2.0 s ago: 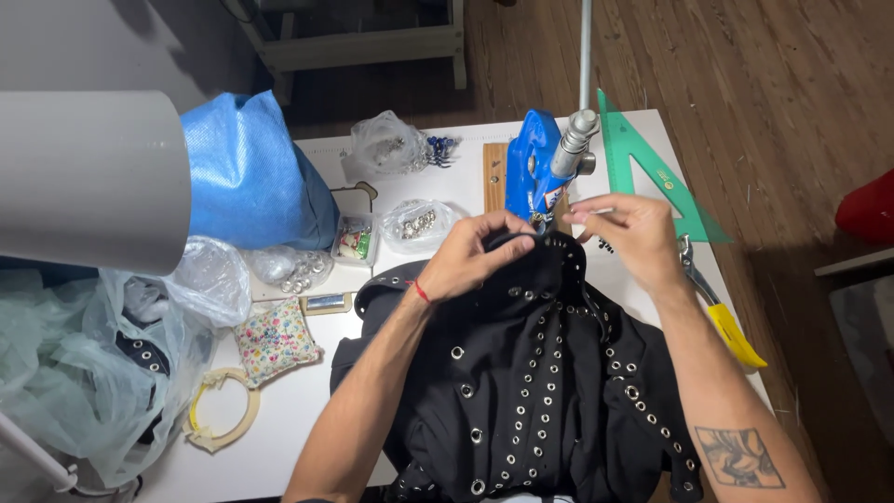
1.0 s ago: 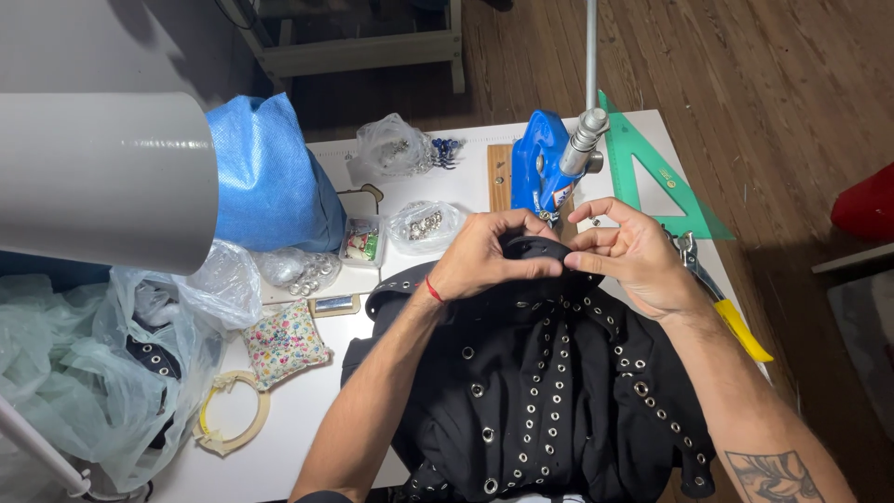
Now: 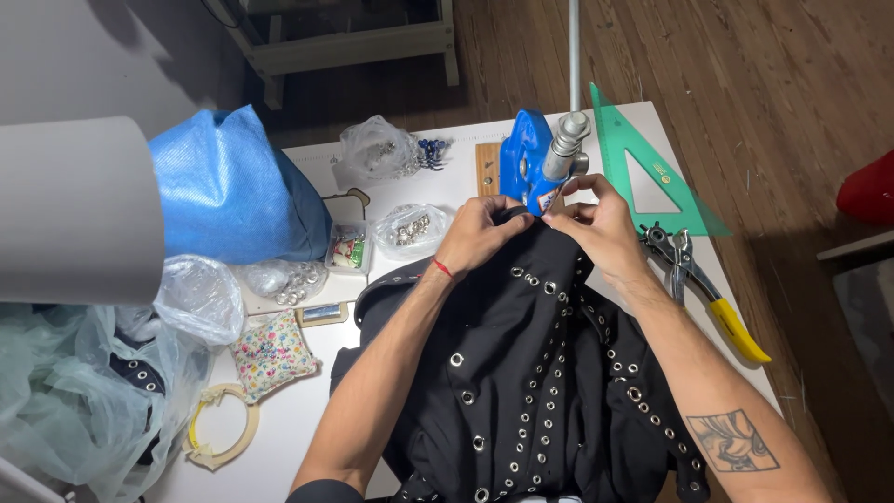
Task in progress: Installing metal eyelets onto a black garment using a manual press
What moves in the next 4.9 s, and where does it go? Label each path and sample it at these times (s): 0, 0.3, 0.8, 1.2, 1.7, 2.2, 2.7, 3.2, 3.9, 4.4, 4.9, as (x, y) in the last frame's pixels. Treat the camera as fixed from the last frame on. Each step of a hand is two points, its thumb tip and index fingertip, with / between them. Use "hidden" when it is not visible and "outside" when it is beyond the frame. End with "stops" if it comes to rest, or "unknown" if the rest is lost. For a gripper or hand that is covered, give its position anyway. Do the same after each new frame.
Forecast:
left hand: (531, 221)/(526, 220) (523, 215)/(523, 198) (523, 203)/(520, 207) (522, 202)/(520, 208) (522, 203)/(518, 209) (520, 205)/(519, 210) (521, 204)/(520, 207) (527, 214)/(523, 206) (531, 222)/(526, 212) stops
right hand: (544, 213)/(563, 191) (544, 215)/(558, 198) (591, 184)/(595, 173) (592, 205)/(594, 200) (557, 203)/(565, 198) (544, 213)/(552, 212) (540, 219)/(549, 212) (541, 225)/(552, 209) (557, 202)/(552, 181) outside unknown

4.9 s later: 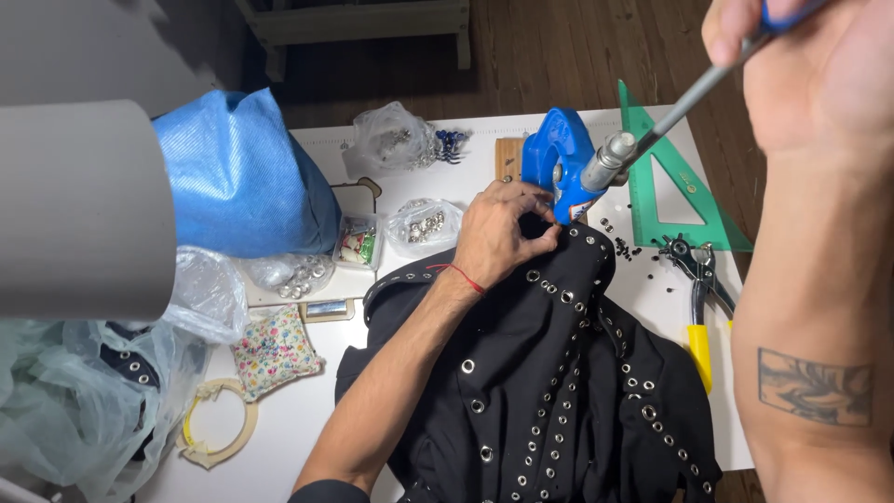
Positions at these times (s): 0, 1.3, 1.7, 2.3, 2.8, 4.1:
black garment with metal eyelets: (528, 369) (525, 358) (525, 365) (527, 371) (529, 378) (533, 400)
metal lever of the blue hand press: hidden (690, 192) (632, 56) (624, 79) stops
left hand: (557, 231)/(549, 221) (557, 228)/(550, 211) (557, 231)/(550, 212) (544, 230)/(547, 210) (564, 221)/(554, 206) (531, 311)/(523, 315)

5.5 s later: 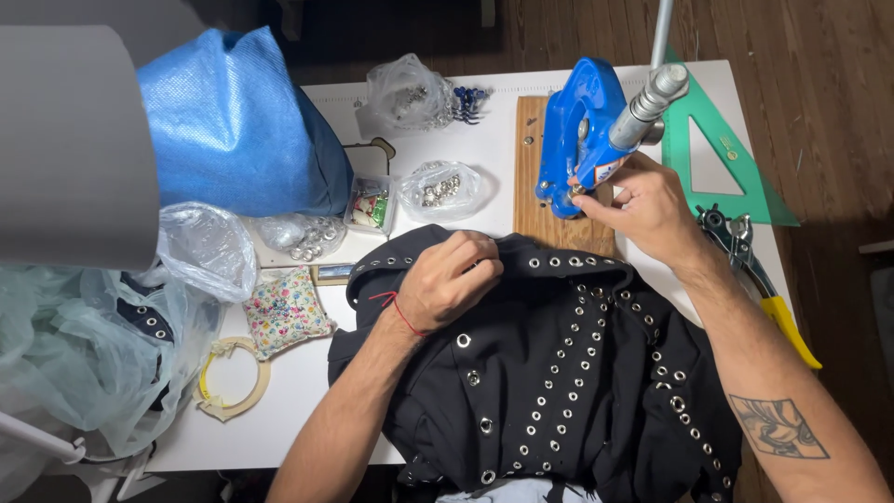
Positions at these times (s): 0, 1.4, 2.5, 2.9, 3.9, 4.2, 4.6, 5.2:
black garment with metal eyelets: (528, 366) (526, 372) (525, 374) (526, 371) (511, 370) (506, 367) (505, 365) (508, 358)
left hand: (503, 269)/(497, 271) (551, 310)/(546, 299) (532, 305)/(529, 302) (463, 296)/(465, 290) (461, 312)/(472, 300) (455, 308)/(468, 299) (456, 308)/(467, 302) (477, 330)/(466, 297)
right hand: (581, 198)/(588, 179) (566, 301)/(564, 307) (554, 325)/(585, 304) (598, 317)/(594, 323) (450, 178)/(441, 193) (431, 186)/(436, 187) (430, 190)/(438, 190) (427, 197)/(419, 186)

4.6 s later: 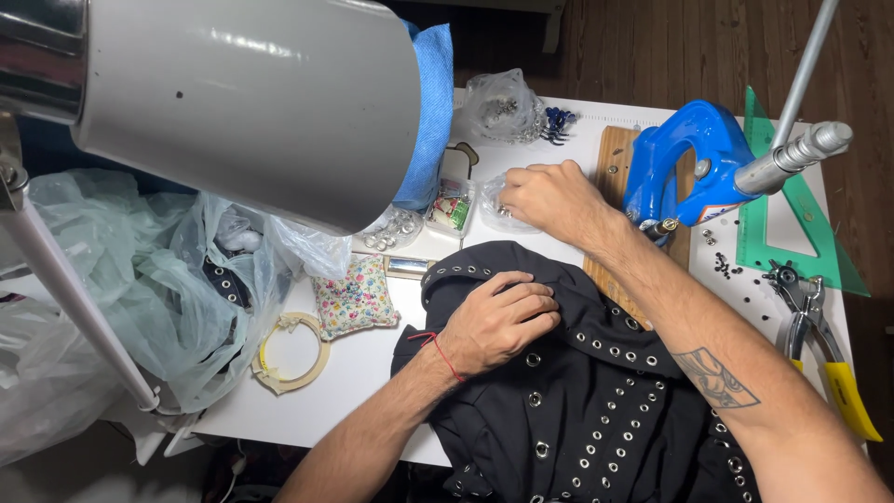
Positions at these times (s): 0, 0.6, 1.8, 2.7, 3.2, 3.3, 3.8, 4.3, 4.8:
left hand: (552, 324)/(554, 320) (571, 350)/(560, 315) (533, 277)/(498, 220) stops
right hand: (514, 204)/(521, 206) (510, 211)/(504, 199) (512, 197)/(521, 203) (504, 199)/(504, 202) (507, 193)/(508, 200) (507, 189)/(508, 198) (504, 195)/(507, 191) (509, 189)/(515, 188) (510, 198)/(523, 200)

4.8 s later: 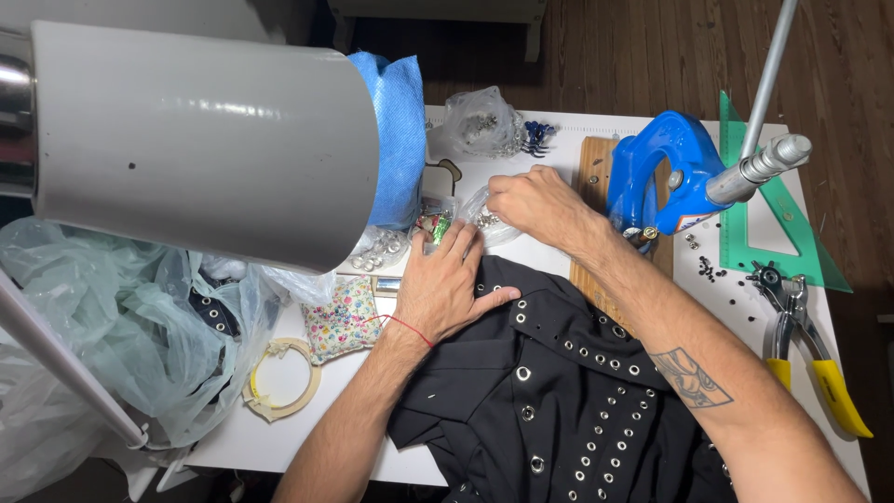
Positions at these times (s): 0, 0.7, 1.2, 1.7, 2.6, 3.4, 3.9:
left hand: (518, 292)/(479, 238) (518, 293)/(478, 239) (517, 293)/(479, 238) (517, 294)/(479, 238) (519, 294)/(479, 239) (520, 288)/(501, 248) (473, 249)/(489, 240)
right hand: (493, 212)/(506, 214) (496, 216)/(506, 215) (495, 210)/(502, 212) (498, 213)/(508, 216) (502, 206)/(508, 204) (610, 324)/(608, 331) (699, 225)/(699, 223)

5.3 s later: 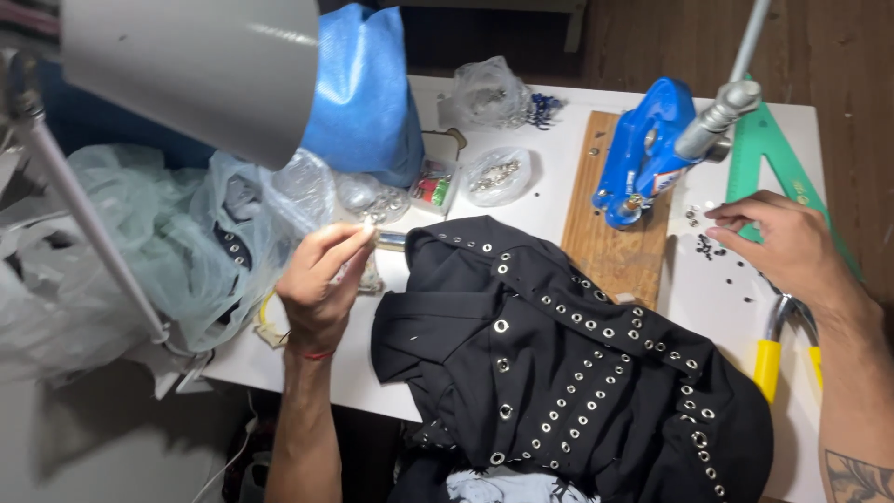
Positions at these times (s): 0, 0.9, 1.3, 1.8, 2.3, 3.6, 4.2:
left hand: (370, 242)/(369, 229) (322, 339)/(326, 336) (320, 318)/(331, 315) (500, 306)/(500, 285) (521, 285)/(520, 283) (585, 290)/(599, 251) (626, 249)/(625, 216)
right hand: (713, 236)/(713, 218) (725, 242)/(724, 222) (695, 216)/(698, 214) (697, 234)/(710, 229) (553, 285)/(549, 276) (600, 282)/(636, 249) (636, 244)/(668, 223)

